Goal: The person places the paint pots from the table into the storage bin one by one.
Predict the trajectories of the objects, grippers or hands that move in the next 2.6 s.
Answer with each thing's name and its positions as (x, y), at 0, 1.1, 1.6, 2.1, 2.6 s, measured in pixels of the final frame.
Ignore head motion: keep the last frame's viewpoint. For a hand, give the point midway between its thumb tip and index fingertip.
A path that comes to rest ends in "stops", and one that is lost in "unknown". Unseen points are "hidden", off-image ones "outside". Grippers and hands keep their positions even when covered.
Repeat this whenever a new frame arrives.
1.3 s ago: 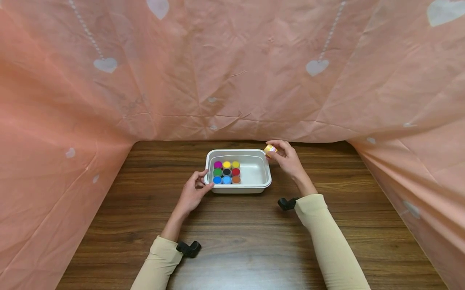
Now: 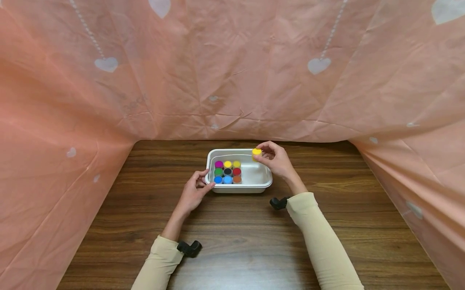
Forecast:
yellow-lidded paint pot: (256, 153) (247, 157) (245, 160) stops
right hand: (260, 153) (249, 157) (246, 159) stops

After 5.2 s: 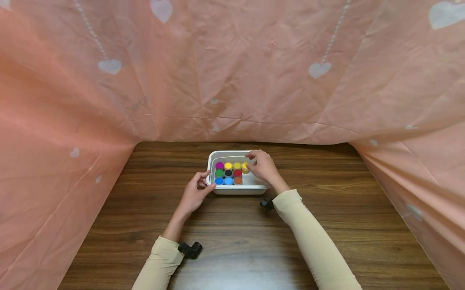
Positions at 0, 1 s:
right hand: (251, 161) (274, 170)

